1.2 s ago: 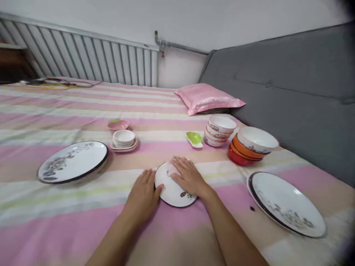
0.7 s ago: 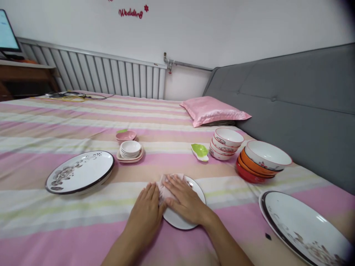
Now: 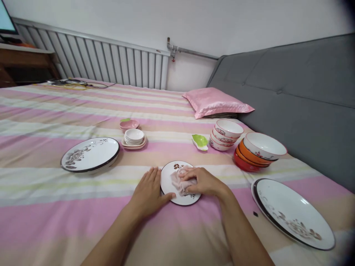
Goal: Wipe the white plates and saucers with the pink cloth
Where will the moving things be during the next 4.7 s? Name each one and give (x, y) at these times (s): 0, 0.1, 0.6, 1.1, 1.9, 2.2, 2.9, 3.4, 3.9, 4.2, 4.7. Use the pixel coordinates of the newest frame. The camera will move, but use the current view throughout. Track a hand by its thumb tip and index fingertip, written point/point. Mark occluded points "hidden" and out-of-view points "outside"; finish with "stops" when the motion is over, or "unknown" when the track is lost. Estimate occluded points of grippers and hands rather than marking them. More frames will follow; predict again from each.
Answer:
small white floral plate with dark rim: (181, 183) (182, 183) (181, 185) (170, 176) (173, 180) (171, 174) (172, 178) (170, 177) (166, 172) (174, 179) (169, 176)
pale pink cloth: (183, 181) (186, 174) (189, 167) (190, 163) (184, 169) (190, 166) (184, 168) (187, 162) (187, 170) (190, 165) (188, 172)
left hand: (174, 194)/(161, 170) (174, 194)/(161, 170) (168, 191)/(163, 169) (165, 172)/(170, 163) (170, 175)/(179, 174) (163, 167)/(167, 161) (170, 179)/(175, 168) (165, 172)/(169, 170) (161, 166)/(161, 167) (170, 177)/(173, 167) (163, 168)/(166, 169)
right hand: (187, 191)/(179, 182) (189, 181)/(182, 174) (184, 171)/(186, 160) (183, 169)/(187, 155) (178, 171)/(178, 164) (184, 164)/(182, 161) (183, 169)/(179, 167) (179, 166)/(180, 162) (182, 165)/(181, 164) (185, 165)/(186, 164) (181, 167)/(182, 166)

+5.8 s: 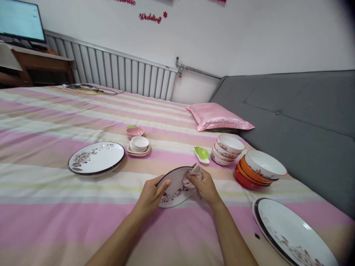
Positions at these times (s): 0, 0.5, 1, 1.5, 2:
small white floral plate with dark rim: (176, 187) (168, 185) (175, 196) (170, 190) (173, 190)
pale pink cloth: (192, 177) (199, 174) (181, 180) (177, 182) (171, 179)
left hand: (171, 179)/(172, 187) (156, 170)/(164, 179) (162, 175)/(171, 184) (157, 174)/(166, 179) (161, 174)/(172, 179)
right hand: (187, 175)/(186, 173) (204, 165)/(203, 157) (179, 181)/(180, 165) (177, 187)/(177, 171) (166, 193)/(164, 172)

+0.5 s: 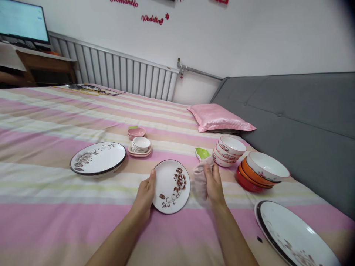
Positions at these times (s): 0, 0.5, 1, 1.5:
small white floral plate with dark rim: (170, 186) (176, 197) (172, 191) (175, 192)
pale pink cloth: (201, 176) (182, 181) (178, 183) (173, 180)
left hand: (158, 171)/(166, 180) (164, 176)/(173, 185) (159, 175)/(168, 180) (163, 175)/(174, 181)
right hand: (206, 167)/(205, 159) (180, 183)/(182, 166) (178, 188)/(179, 173) (168, 194)/(166, 173)

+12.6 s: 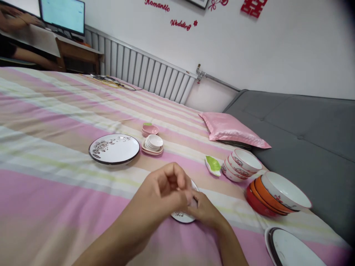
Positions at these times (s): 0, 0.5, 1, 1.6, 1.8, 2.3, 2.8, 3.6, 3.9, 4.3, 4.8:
small white floral plate with dark rim: (184, 205) (181, 196) (189, 194) (201, 191) (200, 195) (201, 202) (211, 198) (211, 193) (209, 200) (206, 198) (206, 194)
pale pink cloth: (184, 197) (184, 196) (194, 184) (217, 186) (216, 187) (213, 200) (224, 193) (218, 197) (222, 197) (221, 198) (224, 197)
left hand: (184, 200)/(174, 194) (170, 192)/(165, 190) unknown

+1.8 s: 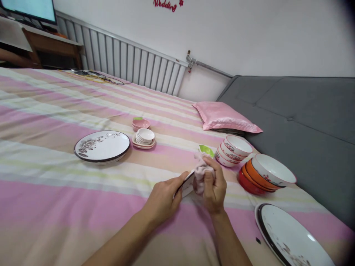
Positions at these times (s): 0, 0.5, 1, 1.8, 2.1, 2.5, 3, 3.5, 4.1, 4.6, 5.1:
small white floral plate with dark rim: (188, 183) (189, 189) (199, 185) (200, 181) (197, 187) (195, 185) (194, 181) (186, 185) (187, 180) (191, 176) (187, 180)
pale pink cloth: (202, 174) (200, 186) (212, 179) (208, 184) (209, 183) (208, 184) (212, 182) (195, 185) (203, 177) (208, 175) (198, 183)
left hand: (180, 190)/(191, 173) (184, 198)/(196, 194) (184, 199)/(202, 181) (183, 196)/(199, 178) (185, 199)/(201, 182) (183, 205)/(190, 180) (180, 185)/(186, 182) (184, 188)/(186, 189) (175, 185)/(181, 177) (171, 180)/(175, 181) (178, 183)/(183, 183)
right hand: (207, 172)/(204, 159) (194, 183)/(193, 182) (219, 170)/(210, 173) (221, 165)/(212, 170) (215, 174)/(207, 181) (209, 174)/(207, 183) (222, 168)/(212, 175) (190, 187)/(190, 183) (200, 178)/(198, 172) (207, 172)/(210, 166) (193, 185)/(191, 179)

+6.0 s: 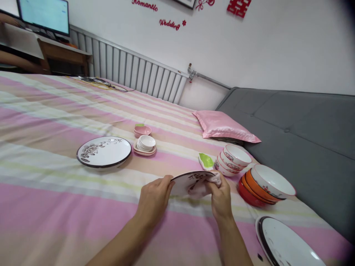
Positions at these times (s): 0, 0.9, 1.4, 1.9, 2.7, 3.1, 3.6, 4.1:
small white floral plate with dark rim: (190, 183) (189, 189) (186, 189) (192, 183) (182, 187) (183, 187) (193, 186) (191, 174)
pale pink cloth: (207, 183) (199, 190) (202, 187) (207, 185) (190, 195) (196, 194) (215, 188) (205, 187)
left hand: (172, 182)/(172, 183) (180, 191)/(184, 194) (170, 191)/(172, 193) (170, 188)/(177, 187) (170, 192)/(176, 190) (169, 190)/(179, 185) (175, 186)/(185, 185) (181, 181)/(184, 181)
right hand: (206, 181)/(208, 174) (195, 192)/(194, 187) (202, 182)/(203, 177) (206, 183)/(207, 177) (190, 192)/(184, 188) (193, 189)/(187, 186) (208, 183)/(211, 177) (208, 174)/(211, 176)

